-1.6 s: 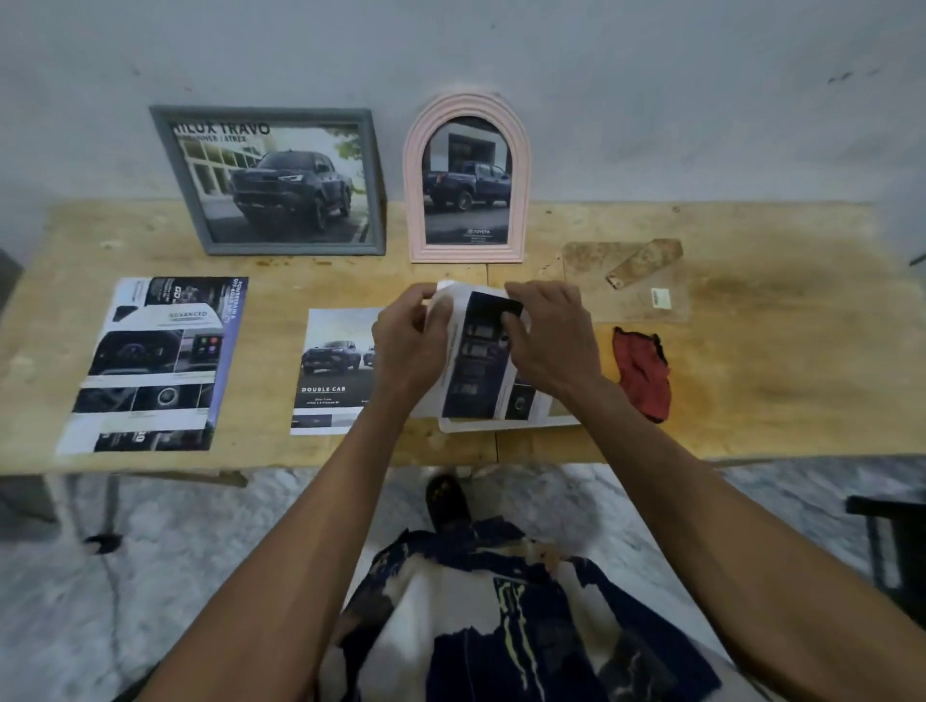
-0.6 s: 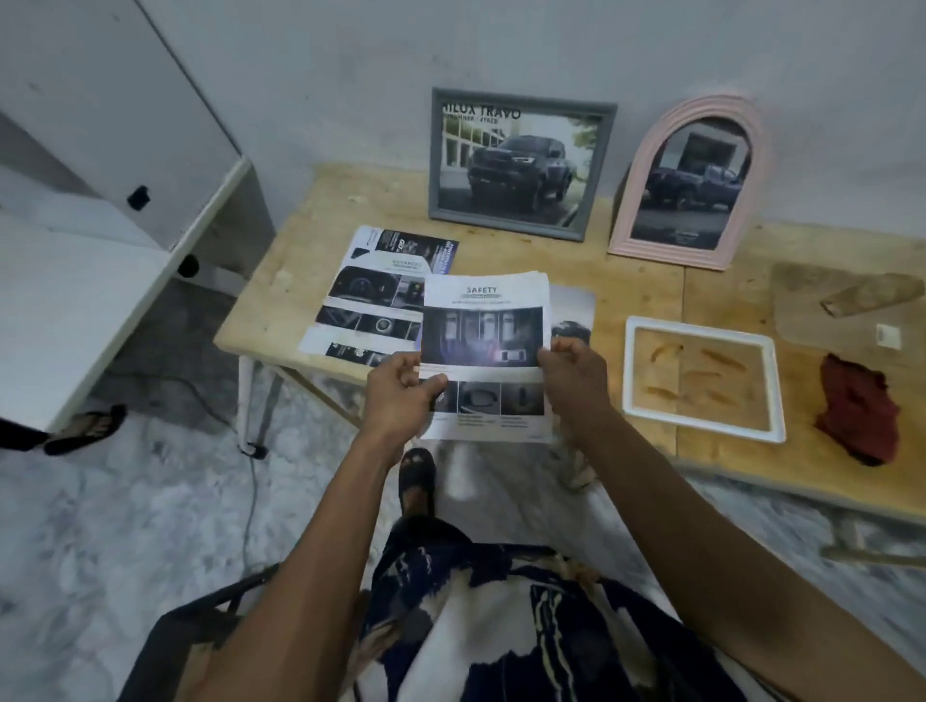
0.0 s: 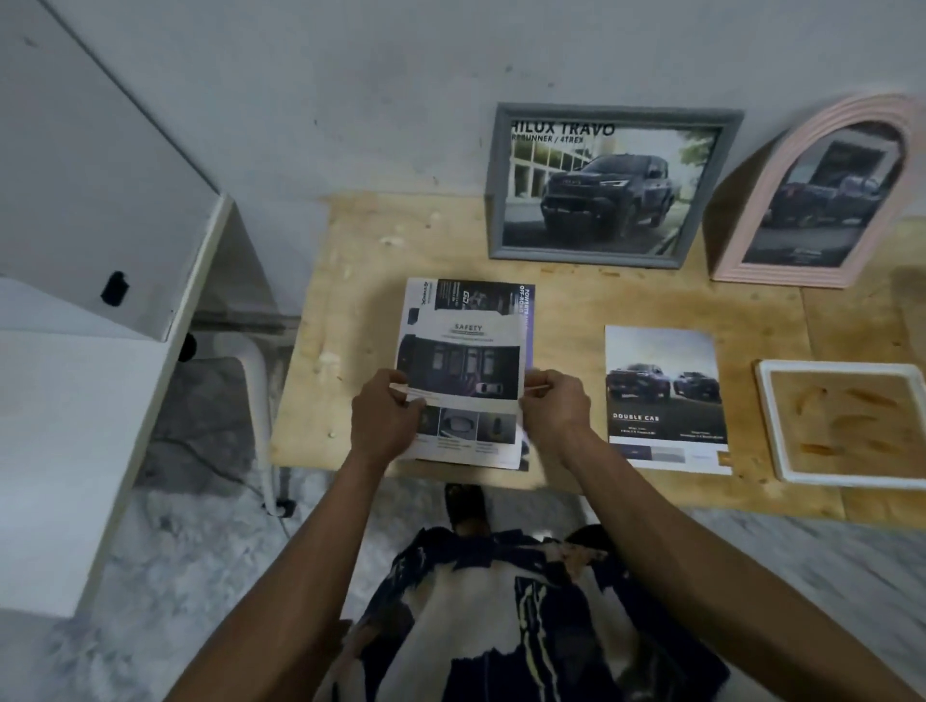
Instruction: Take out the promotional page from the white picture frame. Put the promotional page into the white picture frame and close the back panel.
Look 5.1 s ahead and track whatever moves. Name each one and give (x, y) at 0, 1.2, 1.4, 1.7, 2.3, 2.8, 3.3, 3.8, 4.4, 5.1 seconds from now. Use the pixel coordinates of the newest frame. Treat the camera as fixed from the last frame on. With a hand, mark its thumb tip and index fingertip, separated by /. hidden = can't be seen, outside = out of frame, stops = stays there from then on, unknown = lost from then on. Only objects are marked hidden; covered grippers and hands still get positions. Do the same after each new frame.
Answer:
white "Safety" promotional page: (463, 388) (451, 392) (443, 390) stops
"Double Cab" promotional page: (666, 398) (666, 398) (666, 398) (651, 398) (659, 403) (632, 395) (691, 527) (872, 490) (870, 437) (851, 426)
left hand: (423, 402)/(407, 382) (430, 392)/(415, 380) (489, 388)/(478, 385) (593, 404)/(573, 391) (642, 402)/(627, 396) (640, 426)/(632, 409) (730, 596)/(705, 582) (827, 509)/(807, 482) (835, 451)/(795, 419) (802, 445)/(793, 421)
right hand: (530, 402)/(519, 388) (537, 401)/(530, 390) (606, 406)/(603, 393) (708, 417)/(714, 399) (717, 411)/(715, 391) (734, 393)/(745, 380) (791, 559)/(791, 526) outside outside outside

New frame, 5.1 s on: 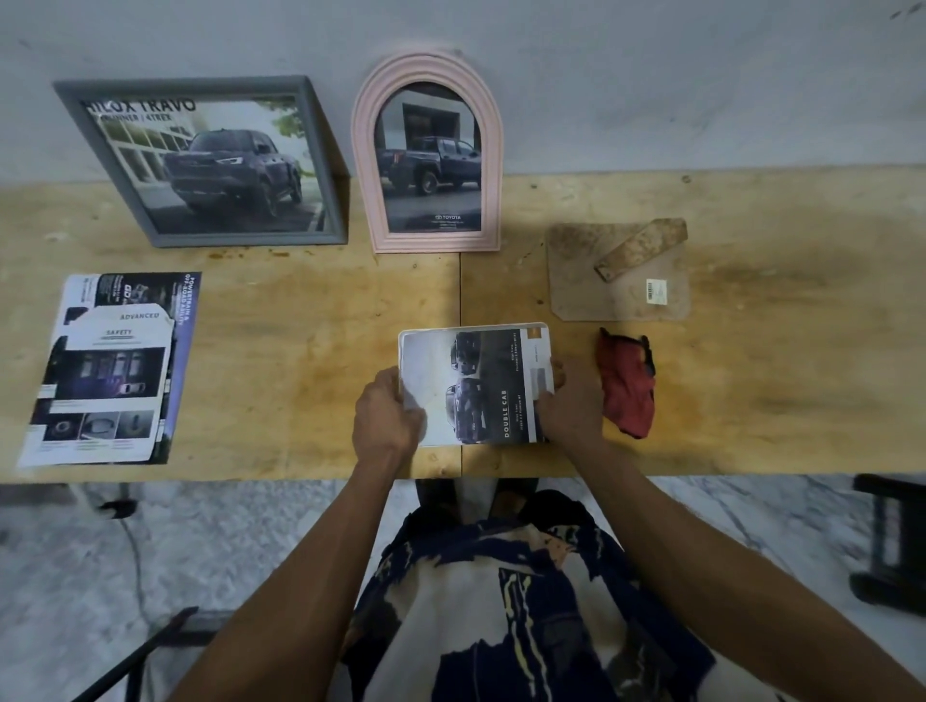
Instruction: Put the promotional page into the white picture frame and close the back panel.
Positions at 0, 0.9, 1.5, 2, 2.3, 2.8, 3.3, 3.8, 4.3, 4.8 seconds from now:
brown back panel with stand: (618, 271) (618, 271) (618, 271) (611, 270) (612, 271) (582, 288) (502, 387) (532, 385) (507, 384) (478, 385)
left hand: (411, 410)/(409, 387) (417, 404)/(397, 361) (533, 305)/(504, 280) (588, 263)/(561, 261) (583, 249)/(554, 257) (550, 286)/(509, 268) (450, 394)/(421, 375) (403, 395)/(399, 394) stops
right hand: (548, 397)/(551, 364) (530, 402)/(545, 359) (641, 314)/(664, 293) (667, 263)/(693, 256) (673, 245)/(695, 251) (641, 244)/(663, 260) (531, 362)/(588, 342) (551, 360)/(594, 349) (534, 360)/(584, 347) (511, 361)/(558, 351)

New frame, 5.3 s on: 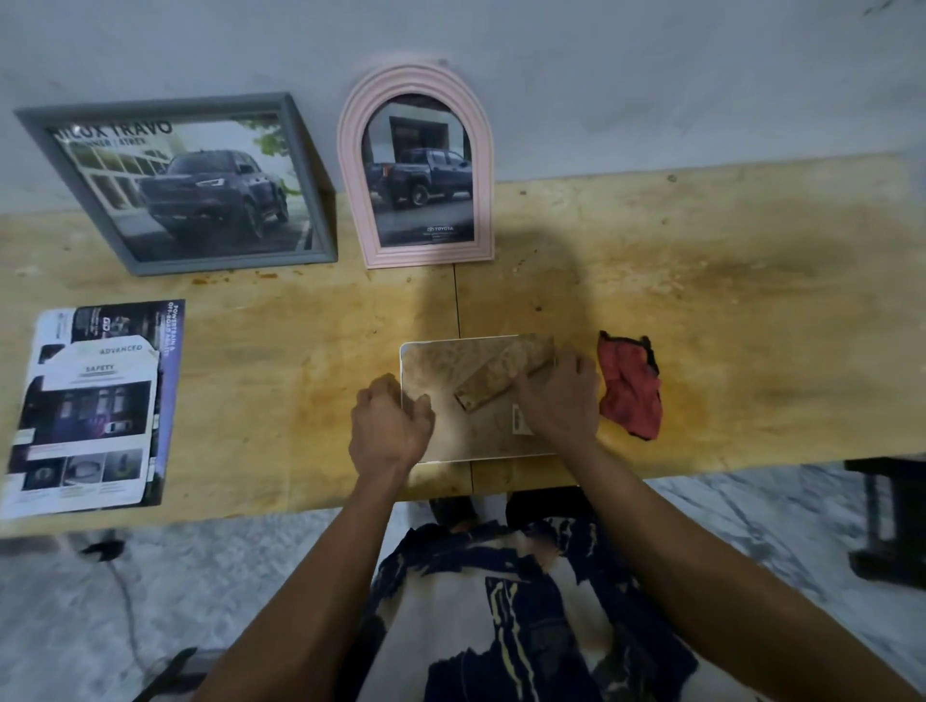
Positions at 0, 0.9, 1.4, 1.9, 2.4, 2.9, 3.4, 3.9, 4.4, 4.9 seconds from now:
"Double Cab" promotional page: hidden hidden hidden hidden hidden hidden (466, 352) (473, 389) stops
white picture frame: (477, 398) (477, 398) (477, 398) (477, 398) (480, 401) (457, 362) (466, 351) (473, 389) stops
brown back panel with stand: (479, 398) (477, 397) (479, 399) (479, 397) (479, 401) (457, 351) hidden hidden hidden hidden
left hand: (425, 396)/(401, 394) (434, 455)/(435, 367) (433, 459)/(423, 372) (437, 453)/(401, 399) (412, 416)/(410, 408) (397, 328)/(399, 347) (390, 354)/(417, 361) (411, 414)/(413, 395) (426, 417)/(432, 400) (427, 416)/(419, 388)
right hand: (515, 370)/(562, 346) (521, 434)/(519, 354) (526, 441)/(519, 357) (527, 437)/(521, 357) (509, 445)/(510, 371) (497, 391)/(485, 362) (536, 338)/(531, 319) (526, 386)/(514, 382) (523, 403)/(518, 386) (571, 376)/(580, 344)

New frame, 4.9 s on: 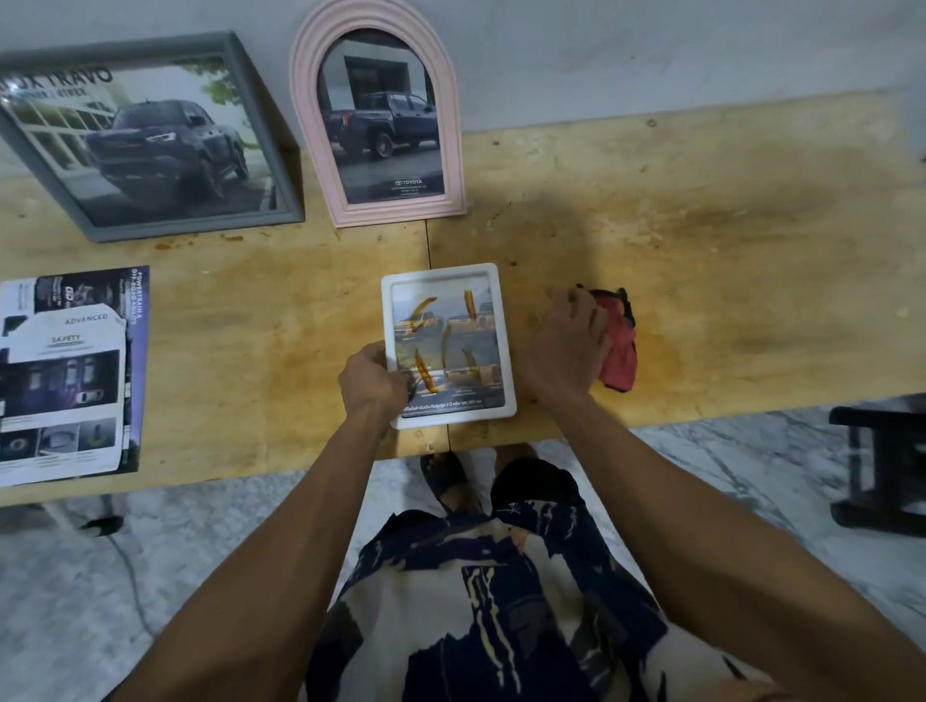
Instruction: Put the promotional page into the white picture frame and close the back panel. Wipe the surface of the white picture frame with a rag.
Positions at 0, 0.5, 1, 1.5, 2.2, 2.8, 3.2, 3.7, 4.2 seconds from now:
red rag with black trim: (613, 339) (605, 314) (488, 275) (470, 286) (405, 309) (424, 398) (420, 306) (433, 342) (459, 322)
left hand: (401, 375)/(393, 348) (399, 371)/(393, 348) (392, 342)/(385, 314) (387, 347)/(377, 314) stops
right hand: (543, 329)/(553, 295) (597, 339)/(603, 302) (496, 283)/(502, 259) (462, 323)/(480, 284) (417, 331)/(407, 299) (432, 386)/(420, 384) (435, 313)/(428, 306) (445, 333)/(433, 329) (478, 335)/(469, 317)

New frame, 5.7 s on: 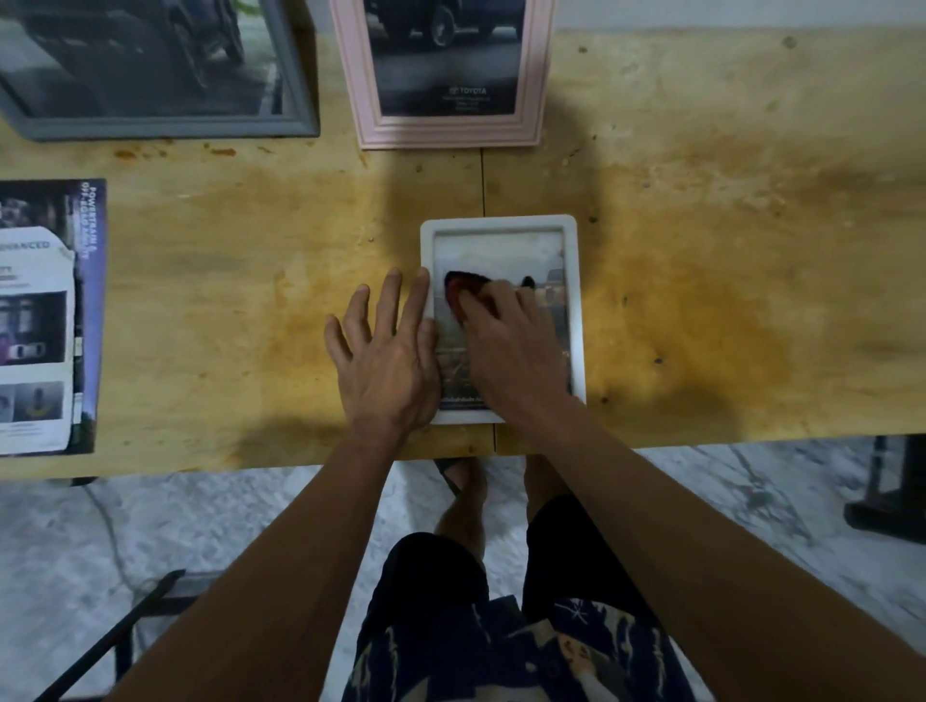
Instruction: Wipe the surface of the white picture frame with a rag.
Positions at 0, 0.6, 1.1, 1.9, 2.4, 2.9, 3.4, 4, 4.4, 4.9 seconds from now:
"Double Cab" promotional page: (502, 317) (502, 317) (502, 317) (502, 317) (502, 317) (504, 319) (504, 326) (591, 234) (711, 130) (727, 5)
white picture frame: (502, 317) (502, 317) (502, 317) (502, 317) (502, 317) (505, 319) (505, 327) (592, 234) (714, 128) (731, 3)
red rag with black trim: (469, 294) (479, 361) (586, 363) (698, 289) (696, 294) (712, 335) stops
left hand: (422, 318)/(414, 272) (424, 316)/(417, 272) (428, 319)/(418, 275) (440, 315)/(425, 271) (443, 316)/(427, 270) (433, 337)/(424, 331) (442, 341)/(445, 358) (520, 258)/(504, 218) (643, 153)/(635, 122) (675, 29)/outside
right hand: (476, 325)/(468, 287) (476, 393)/(453, 378) (550, 408)/(548, 405) (699, 338)/(685, 289) (673, 352)/(682, 289) (595, 337)/(595, 324) (581, 332)/(563, 335) (729, 244)/(714, 219) (851, 152)/(853, 108) (861, 13)/outside

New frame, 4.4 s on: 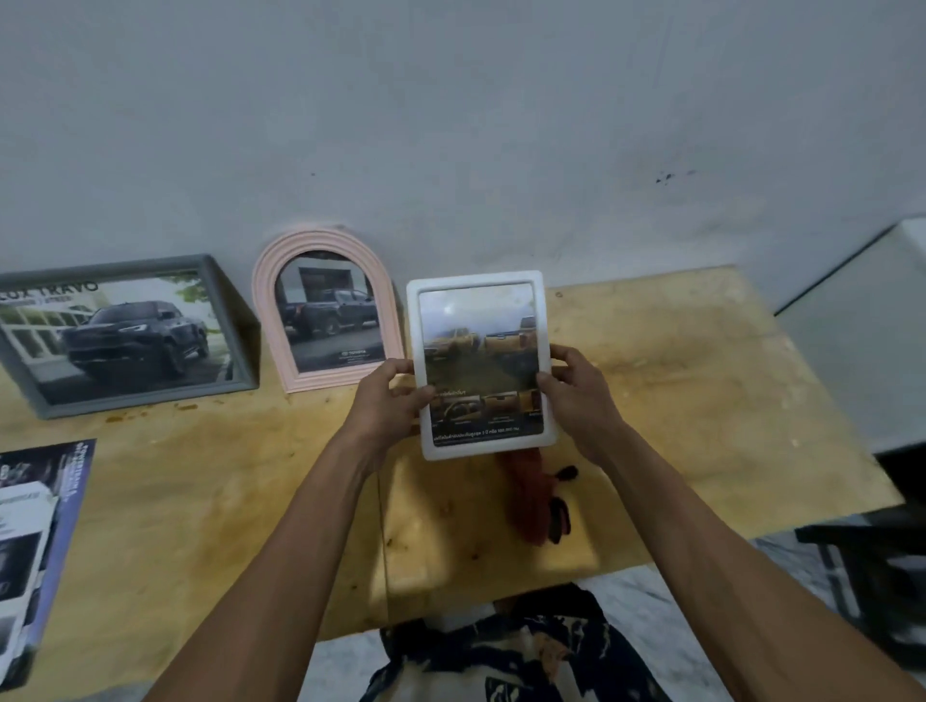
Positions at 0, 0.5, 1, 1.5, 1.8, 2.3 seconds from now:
"Double Cab" promotional page: (482, 365) (490, 296) (480, 292) stops
white picture frame: (482, 365) (490, 296) (480, 292) stops
left hand: (429, 391)/(426, 373) (455, 316)/(454, 302) (449, 306)/(446, 294) (447, 309)/(443, 296) (447, 309)/(441, 296) (455, 310)/(443, 299)
right hand: (542, 374)/(540, 351) (550, 297)/(547, 279) (538, 294)/(536, 278) (534, 296)/(531, 280) (531, 295)/(531, 276) (522, 298)/(528, 268)

